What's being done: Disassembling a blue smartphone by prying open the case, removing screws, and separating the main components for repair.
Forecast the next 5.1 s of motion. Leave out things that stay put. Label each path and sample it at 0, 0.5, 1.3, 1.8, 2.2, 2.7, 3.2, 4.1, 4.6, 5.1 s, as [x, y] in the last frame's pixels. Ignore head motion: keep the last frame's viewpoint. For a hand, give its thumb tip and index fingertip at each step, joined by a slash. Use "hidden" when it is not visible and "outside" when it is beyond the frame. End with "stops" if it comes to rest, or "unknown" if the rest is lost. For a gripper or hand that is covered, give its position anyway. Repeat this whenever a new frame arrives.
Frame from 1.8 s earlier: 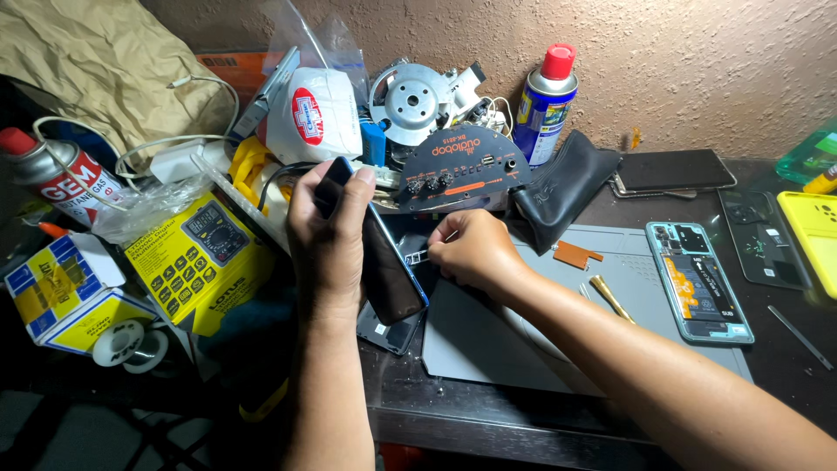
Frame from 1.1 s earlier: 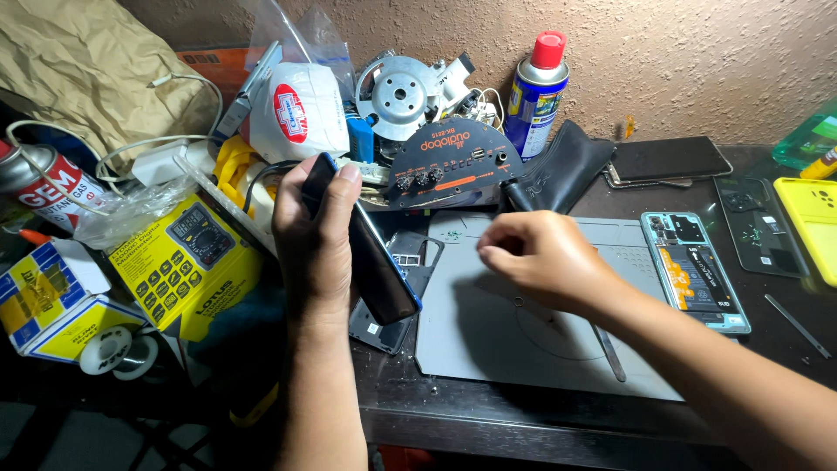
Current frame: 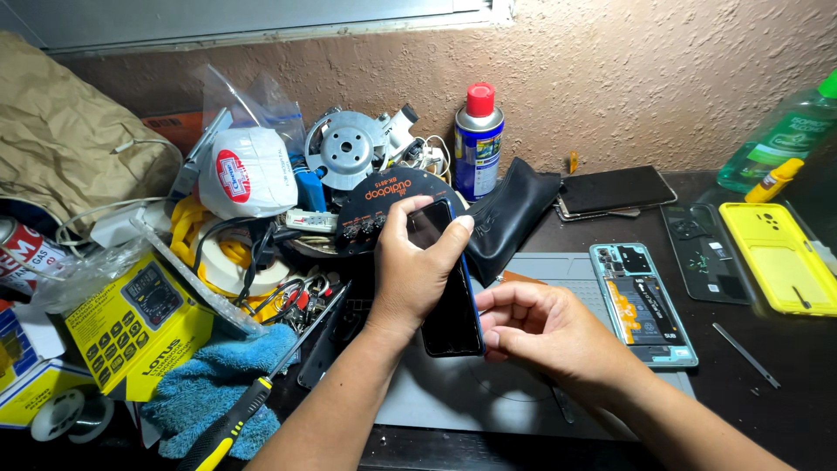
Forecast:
blue smartphone with its back cover off: [447, 280] [443, 290] [462, 319] [476, 331] [485, 321] [492, 313] [493, 329] [475, 248] [457, 265] [450, 277]
left hand: [466, 222]/[433, 204] [466, 236]/[432, 212] [483, 250]/[473, 231] [475, 259]/[489, 241] [518, 310]/[509, 245] [515, 332]/[511, 259] [489, 374]/[522, 254] [501, 299]/[468, 204] [445, 218]/[417, 209] [440, 227]/[415, 215]
right hand: [483, 334]/[473, 310] [475, 347]/[465, 324] [481, 346]/[469, 315] [499, 318]/[498, 245] [514, 300]/[519, 261] [538, 297]/[530, 290] [521, 340]/[516, 319] [544, 295]/[537, 218] [516, 326]/[509, 252] [506, 334]/[495, 277]

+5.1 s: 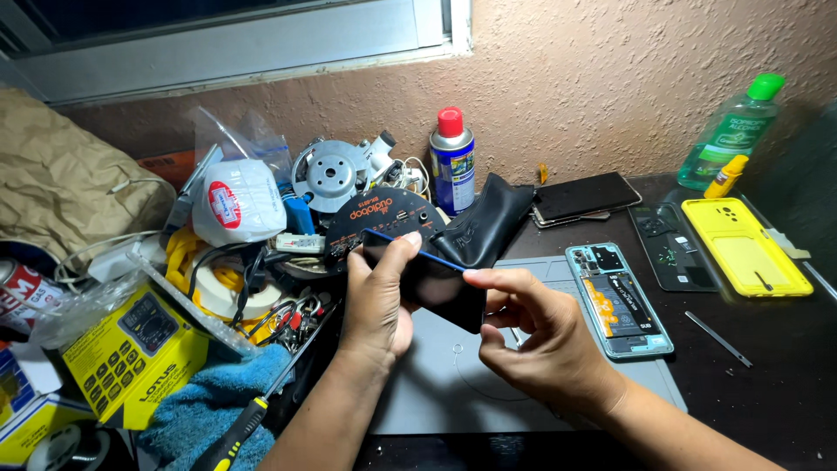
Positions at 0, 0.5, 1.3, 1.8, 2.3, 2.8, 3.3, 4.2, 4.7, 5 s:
blue smartphone with its back cover off: [426, 281] [429, 282] [417, 287] [426, 293] [446, 312] [464, 334] [470, 328] [468, 298] [495, 327] [500, 334]
left hand: [415, 236]/[392, 227] [419, 240]/[386, 235] [424, 257]/[386, 223] [435, 273]/[397, 222] [466, 311]/[449, 242] [476, 297]/[488, 258] [496, 331]/[493, 258] [480, 340]/[464, 242] [486, 363]/[504, 287] [479, 372]/[505, 270]
right hand: [482, 330]/[465, 276] [496, 318]/[473, 285] [483, 342]/[483, 345] [472, 359]/[486, 365] [479, 344]/[492, 347] [485, 303]/[486, 263] [499, 301]/[498, 289] [506, 307]/[508, 303] [519, 330]/[498, 305] [521, 328]/[489, 312]

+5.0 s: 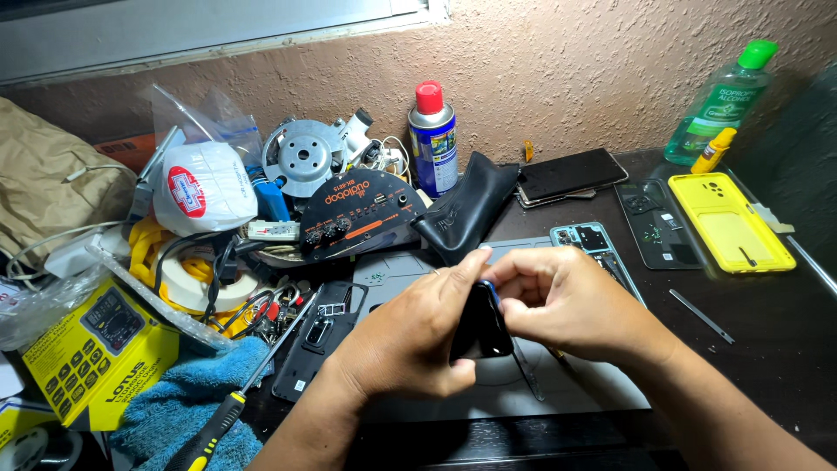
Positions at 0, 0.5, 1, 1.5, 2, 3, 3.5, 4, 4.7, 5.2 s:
blue smartphone with its back cover off: [483, 321] [447, 281] [414, 254] [416, 250] [451, 275] [453, 256] [430, 248] [447, 263] [446, 271] [442, 273]
left hand: [462, 360]/[487, 254] [470, 333]/[465, 212] [428, 244]/[361, 214] [443, 269]/[367, 187] [452, 287]/[430, 200] [483, 282]/[407, 198] [465, 297]/[409, 195] [460, 314]/[450, 213] [456, 324]/[453, 227] [452, 327]/[453, 230]
right hand: [504, 313]/[471, 298] [513, 278]/[496, 262] [479, 308]/[473, 297] [468, 322]/[473, 322] [481, 294]/[482, 287] [487, 297]/[478, 286] [496, 292]/[490, 273] [530, 250]/[497, 245] [514, 280]/[494, 288] [514, 276]/[506, 289]

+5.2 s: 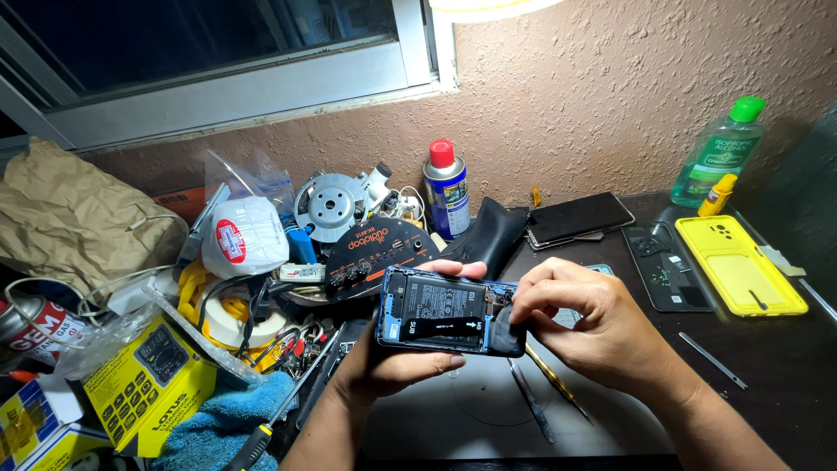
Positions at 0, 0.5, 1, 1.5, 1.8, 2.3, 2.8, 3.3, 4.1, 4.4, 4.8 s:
blue smartphone with its back cover off: [451, 313] [475, 336] [460, 325] [441, 300] [441, 300] [450, 308] [455, 312] [456, 314] [468, 322] stops
left hand: [461, 363]/[461, 273] [476, 388]/[491, 298] [452, 378]/[467, 279] [443, 347]/[437, 260] [445, 347]/[439, 259] [452, 356]/[452, 269] [455, 361]/[461, 270] [458, 363]/[461, 272] [473, 371]/[477, 281] [476, 373]/[479, 283] [477, 377]/[478, 285]
right hand: [519, 316]/[511, 328] [497, 327]/[487, 322] [535, 279]/[523, 268] [535, 314]/[494, 316] [543, 320]/[508, 327] [520, 297]/[509, 286] [509, 304]/[506, 296] [508, 299]/[503, 288] [506, 312]/[505, 311] [511, 330]/[503, 318] [510, 327]/[508, 323]

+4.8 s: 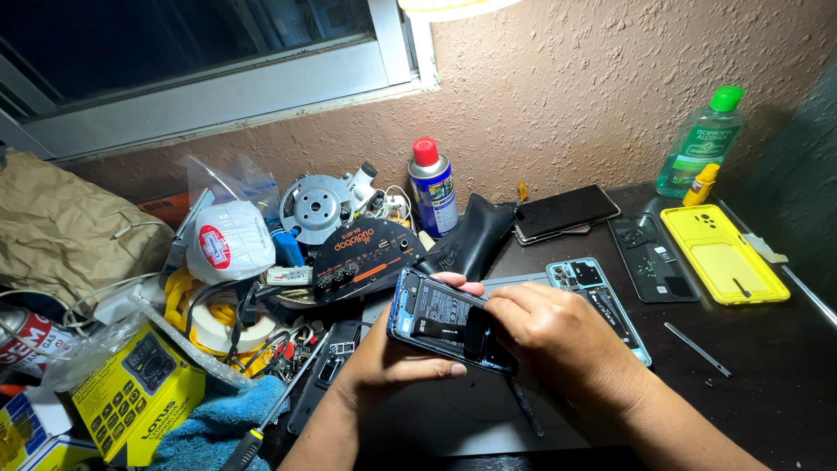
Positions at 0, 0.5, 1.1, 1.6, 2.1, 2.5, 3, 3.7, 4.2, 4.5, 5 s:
blue smartphone with its back cover off: [456, 323] [449, 319] [429, 292] [413, 331] [411, 337] [424, 332] [414, 347] [399, 331] [383, 327] [382, 338] [383, 334]
left hand: [461, 375]/[461, 283] [452, 368]/[457, 277] [466, 347]/[440, 277] [451, 361]/[429, 327] [452, 364]/[421, 313] [389, 375]/[396, 287] [371, 347]/[439, 326] [377, 371]/[401, 312] [409, 392]/[370, 303] [405, 403]/[379, 310] [412, 403]/[376, 309]
right hand: [495, 323]/[493, 320] [519, 291]/[490, 278] [481, 338]/[459, 318] [461, 363]/[446, 344] [458, 363]/[449, 347] [465, 354]/[456, 346] [449, 382]/[448, 366] [449, 359]/[438, 349] [419, 411]/[422, 400] [422, 420]/[431, 409] [426, 415]/[435, 408]

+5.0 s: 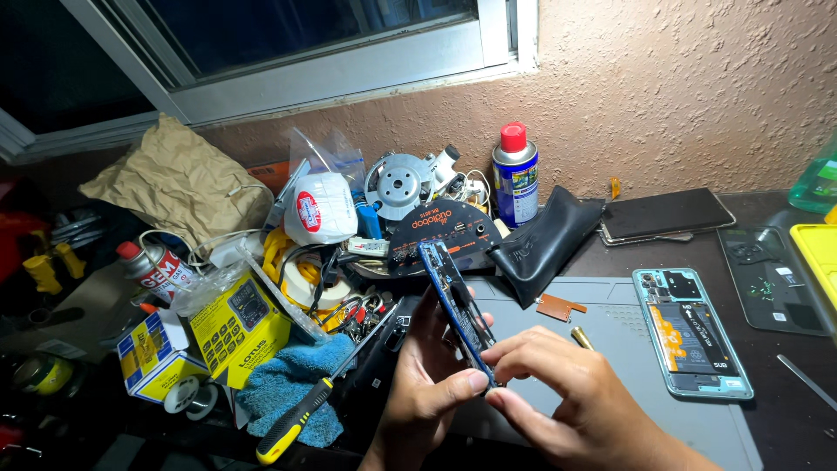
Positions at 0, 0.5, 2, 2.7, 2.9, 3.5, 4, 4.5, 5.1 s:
blue smartphone with its back cover off: [458, 311] [499, 321] [503, 327] [513, 328] [517, 326] [518, 323] [478, 357] [463, 374] [474, 394]
left hand: [480, 381]/[452, 286] [524, 385]/[480, 294] [529, 369]/[477, 291] [528, 366]/[482, 292] [531, 362]/[484, 290] [532, 361]/[481, 288] [458, 355]/[490, 319] [429, 356]/[498, 358] [446, 366]/[510, 373]
right hand: [491, 395]/[501, 390] [529, 331]/[527, 318] [541, 322]/[539, 305] [558, 324]/[546, 296] [565, 322]/[556, 291] [553, 324]/[551, 286] [544, 323]/[538, 281] [529, 334]/[516, 321] [614, 361]/[612, 361]

